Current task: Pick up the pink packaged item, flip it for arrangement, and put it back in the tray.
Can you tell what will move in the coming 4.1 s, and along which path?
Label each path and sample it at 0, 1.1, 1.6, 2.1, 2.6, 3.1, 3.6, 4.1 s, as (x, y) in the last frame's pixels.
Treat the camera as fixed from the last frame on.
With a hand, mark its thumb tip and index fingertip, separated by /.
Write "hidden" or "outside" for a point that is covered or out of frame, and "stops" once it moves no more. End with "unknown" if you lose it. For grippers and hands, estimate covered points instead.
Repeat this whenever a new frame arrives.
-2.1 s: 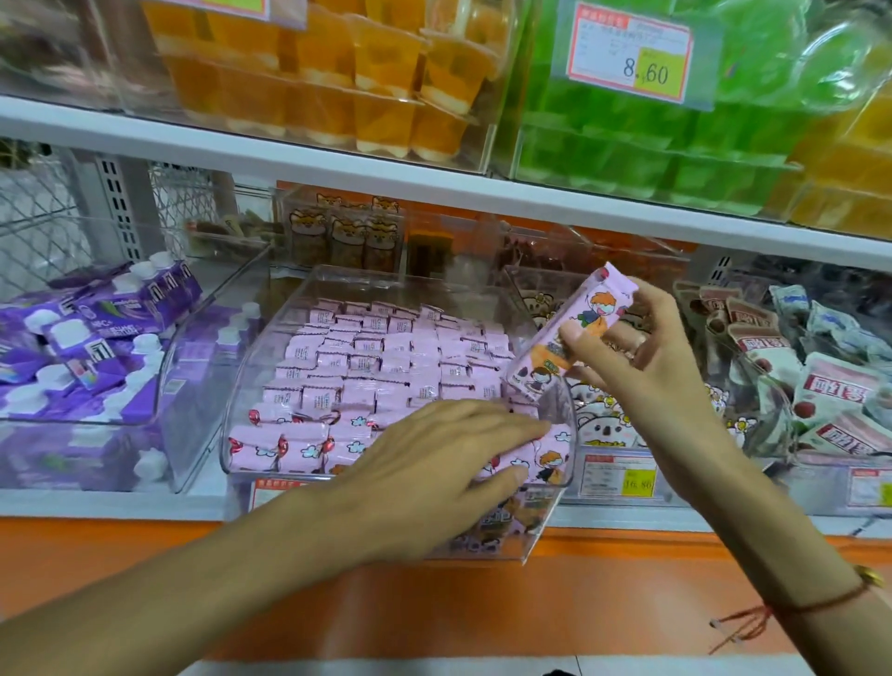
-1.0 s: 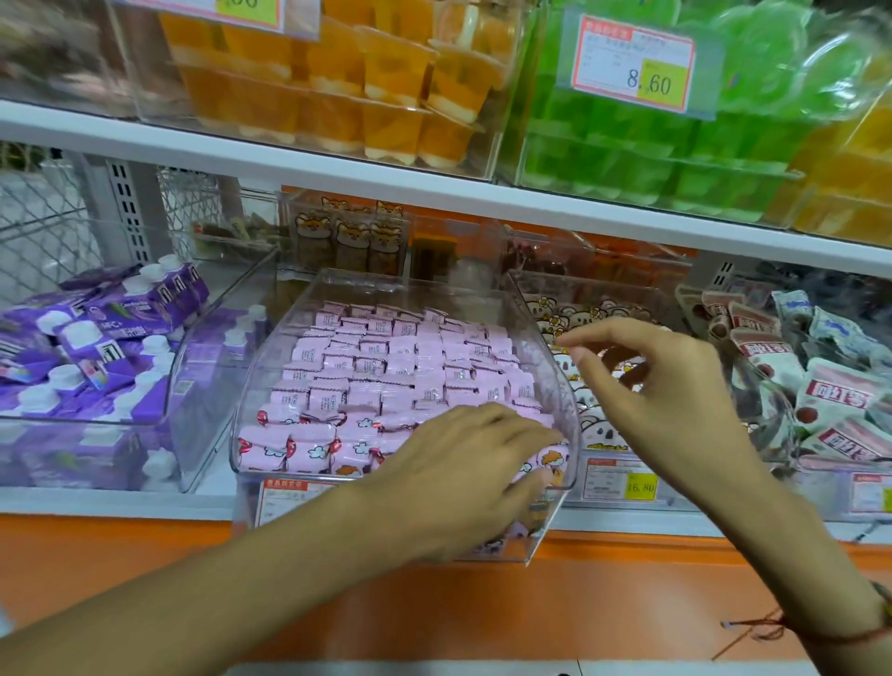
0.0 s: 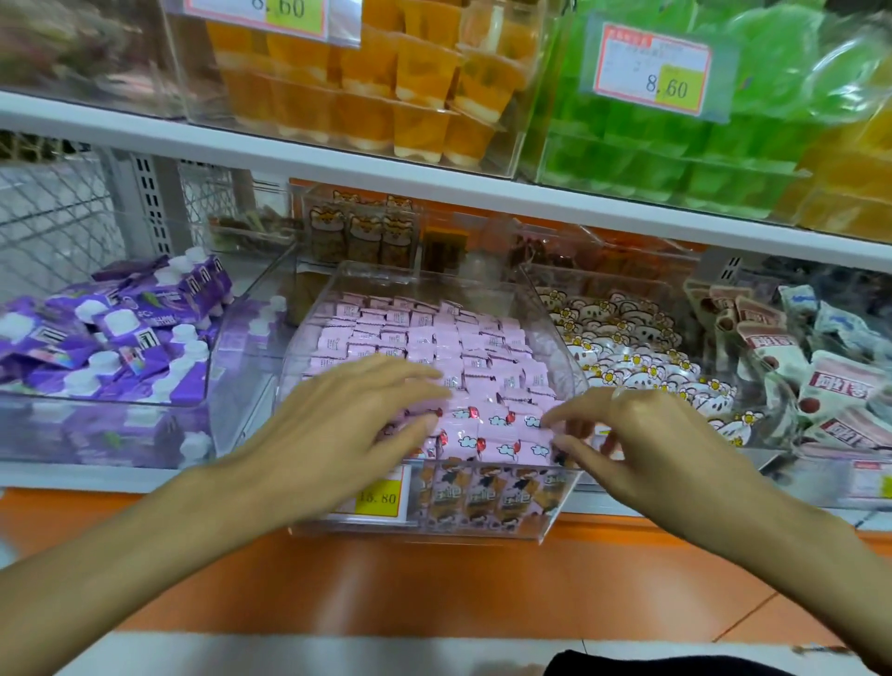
pink snack packet: hidden (324, 380) (366, 283) (331, 313) (299, 301) (323, 360) (314, 389) (319, 393)
left hand: (441, 408)/(459, 382) (305, 357)/(299, 335) (305, 361)/(314, 259) (295, 300)/(313, 293) (290, 298)/(288, 260) (324, 351)/(344, 317) (295, 374)/(304, 353) (308, 344)/(323, 302)
right hand: (552, 432)/(532, 418) (310, 350)/(320, 364) (428, 233)/(412, 247) (377, 276)/(373, 276) (339, 371)/(369, 312) (356, 367)/(357, 379) (320, 365)/(318, 338) (349, 363)/(330, 361)

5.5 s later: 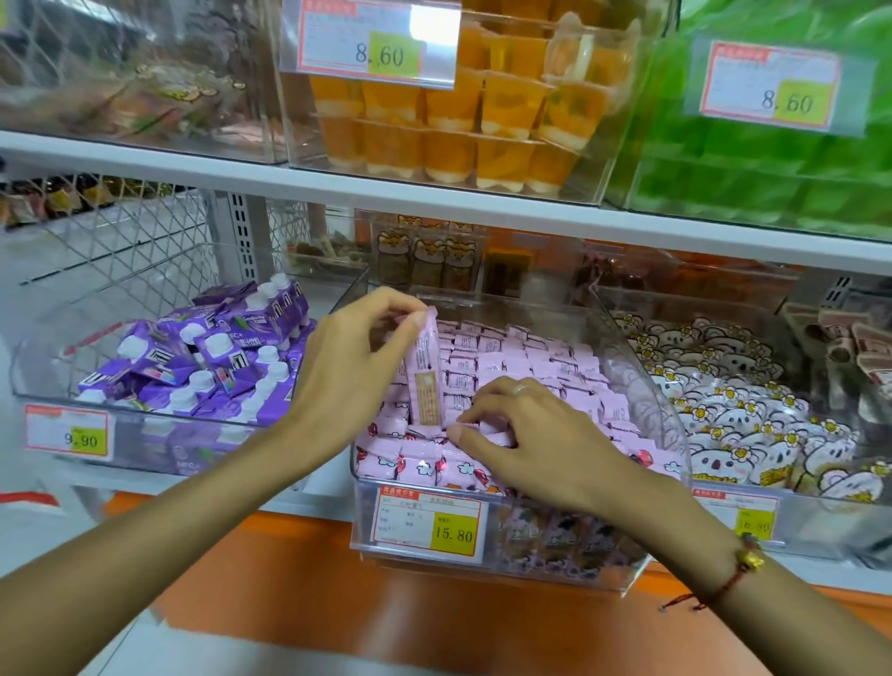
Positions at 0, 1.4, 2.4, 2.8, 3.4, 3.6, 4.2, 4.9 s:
pink snack packet: (424, 374) (487, 323) hidden hidden hidden hidden hidden hidden
pink snack packet: hidden hidden hidden hidden (461, 398) (455, 352) (485, 340) (533, 331)
left hand: (422, 314)/(431, 313) (458, 355)/(463, 284) (440, 409)/(449, 402) (456, 381)/(473, 372) (474, 358)/(468, 364) (442, 295)/(444, 302) (417, 291)/(432, 302) (443, 381)/(450, 336)
right hand: (447, 423)/(459, 430) (489, 327)/(509, 288) (482, 427)/(472, 410) (491, 421)/(462, 403) (476, 486)/(450, 426) (480, 476)/(451, 424) (494, 362)/(495, 334) (546, 340)/(557, 327)

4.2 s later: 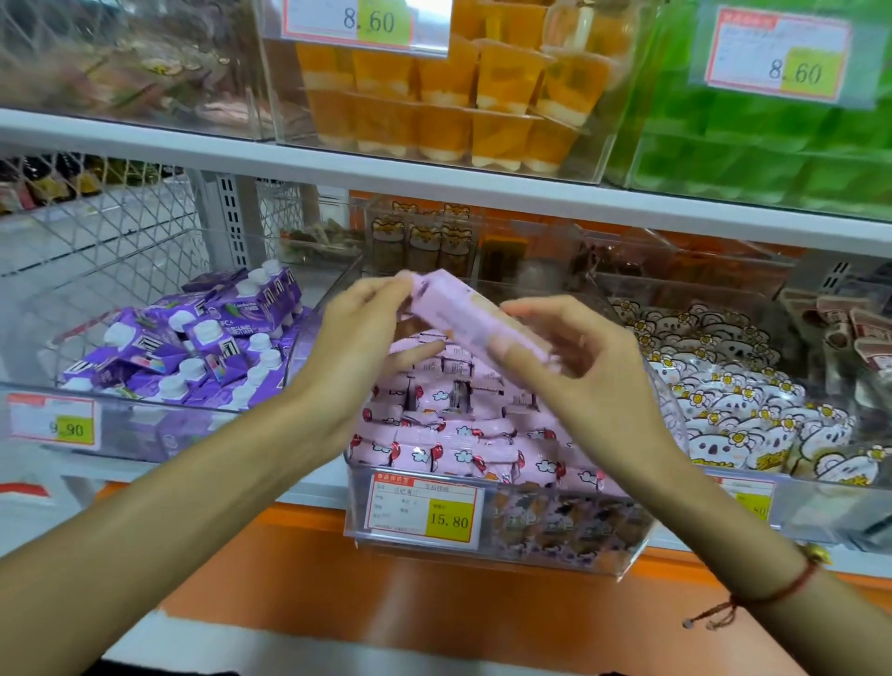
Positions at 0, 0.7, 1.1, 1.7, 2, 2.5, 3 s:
pink snack packet: (481, 323) (530, 315) (498, 343) (455, 407) hidden hidden hidden
left hand: (411, 273)/(427, 285) (438, 366)/(445, 320) (436, 396)/(449, 376) (435, 359)/(459, 344) (464, 385)/(442, 405) (495, 417)/(480, 382) (493, 417)/(471, 396)
right hand: (490, 346)/(491, 317) (544, 323)/(554, 311) (513, 328)/(541, 320) (469, 395)/(453, 391) (509, 373)/(498, 368) (484, 412)/(487, 409) (502, 359)/(501, 369)

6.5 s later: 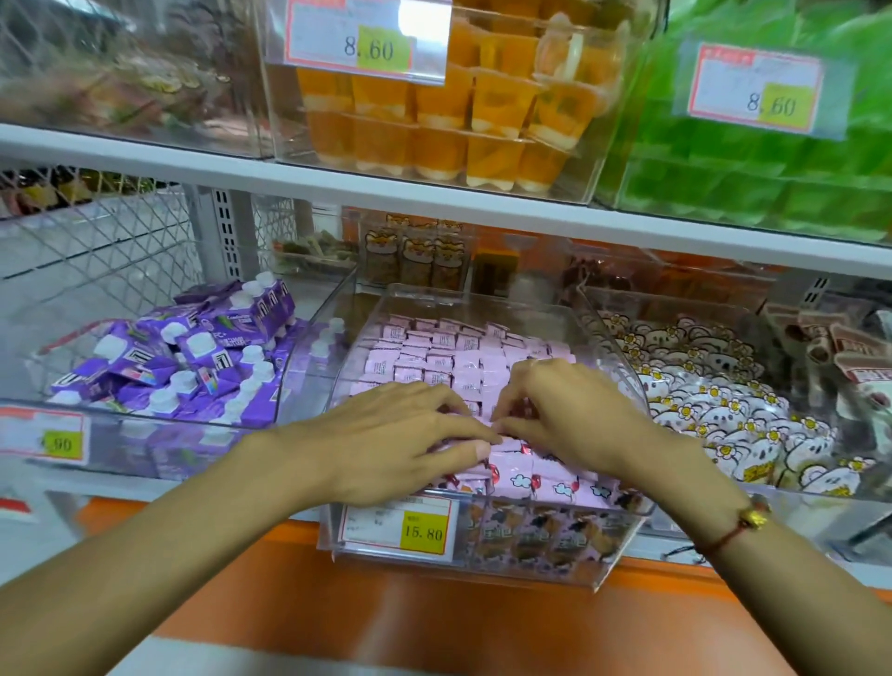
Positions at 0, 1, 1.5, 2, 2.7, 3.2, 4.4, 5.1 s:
pink snack packet: (505, 429) (513, 333) (515, 338) (523, 377) (507, 434) hidden hidden hidden
pink snack packet: hidden hidden hidden hidden hidden (539, 431) (520, 348) (569, 319)
left hand: (487, 445)/(502, 434) (480, 333)/(493, 318) (458, 306)/(473, 328) (476, 409)/(482, 398) (476, 411)/(483, 381) (504, 443)/(528, 410) (502, 375)/(512, 329) (491, 358)/(507, 339)
right hand: (484, 416)/(486, 417) (593, 301)/(566, 333) (504, 365)/(511, 309) (501, 367)/(541, 339) (515, 399)/(494, 383) (516, 419)/(515, 412) (589, 314)/(563, 330) (541, 339)/(574, 296)

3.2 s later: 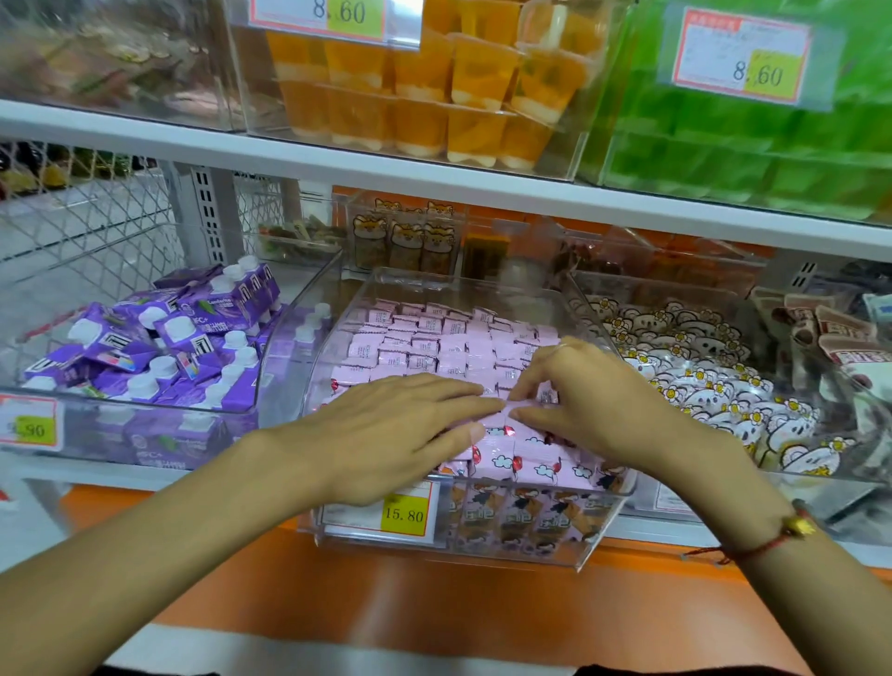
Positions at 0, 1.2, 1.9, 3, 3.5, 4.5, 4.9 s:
pink snack packet: (523, 414) (502, 330) (552, 299) hidden hidden hidden hidden
pink snack packet: hidden hidden hidden hidden (553, 405) (535, 330) (507, 353)
left hand: (485, 425)/(512, 392) (483, 356)/(493, 310) (473, 339)/(489, 321) (498, 393)/(511, 376) (525, 425)/(550, 409) (515, 364)/(530, 319) (487, 312)/(471, 348)
right hand: (499, 402)/(500, 395) (573, 295)/(547, 311) (523, 319)/(557, 276) (563, 351)/(550, 346) (525, 393)/(533, 397) (605, 291)/(585, 312) (497, 370)/(492, 295)

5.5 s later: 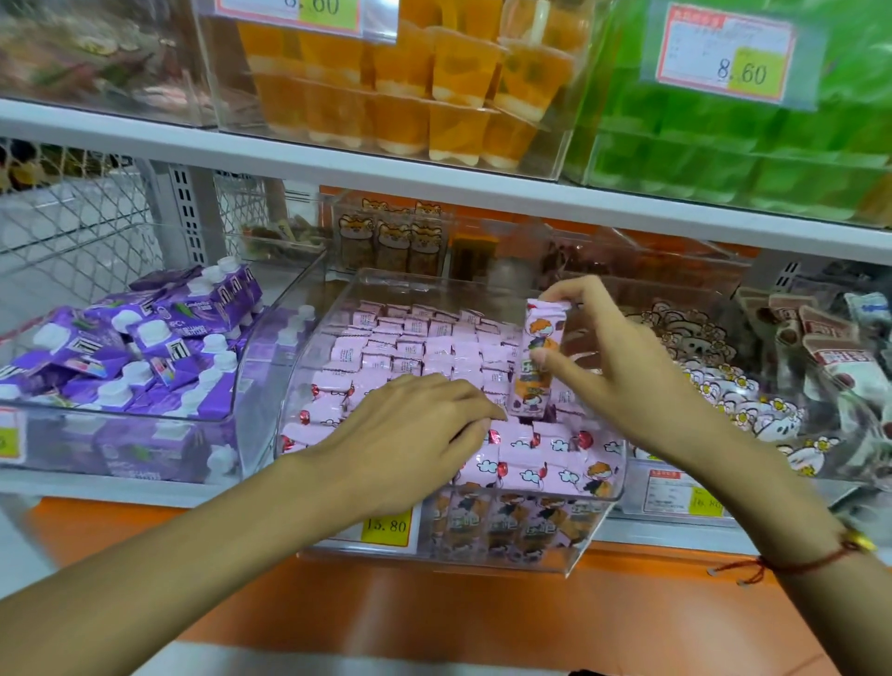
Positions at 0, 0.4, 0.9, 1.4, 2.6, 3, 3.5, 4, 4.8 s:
pink snack packet: (537, 357) (525, 431) hidden hidden hidden hidden hidden hidden hidden
pink snack packet: hidden hidden hidden (560, 398) (508, 341) (607, 306) (583, 370) (577, 423) hidden
left hand: (493, 409)/(516, 401) (488, 412)/(511, 405) (535, 418)/(551, 398) (534, 424)/(546, 404) (499, 297)/(498, 322) (522, 419)/(543, 394) (521, 425)/(535, 408) (519, 423)/(536, 408) (384, 313)/(392, 272)
right hand: (529, 350)/(541, 297) (525, 397)/(508, 389) (547, 387)/(542, 375) (555, 368)/(554, 369) (500, 376)/(495, 297) (591, 311)/(645, 250) (565, 371)/(585, 321) (551, 404)/(549, 401) (502, 358)/(488, 328)

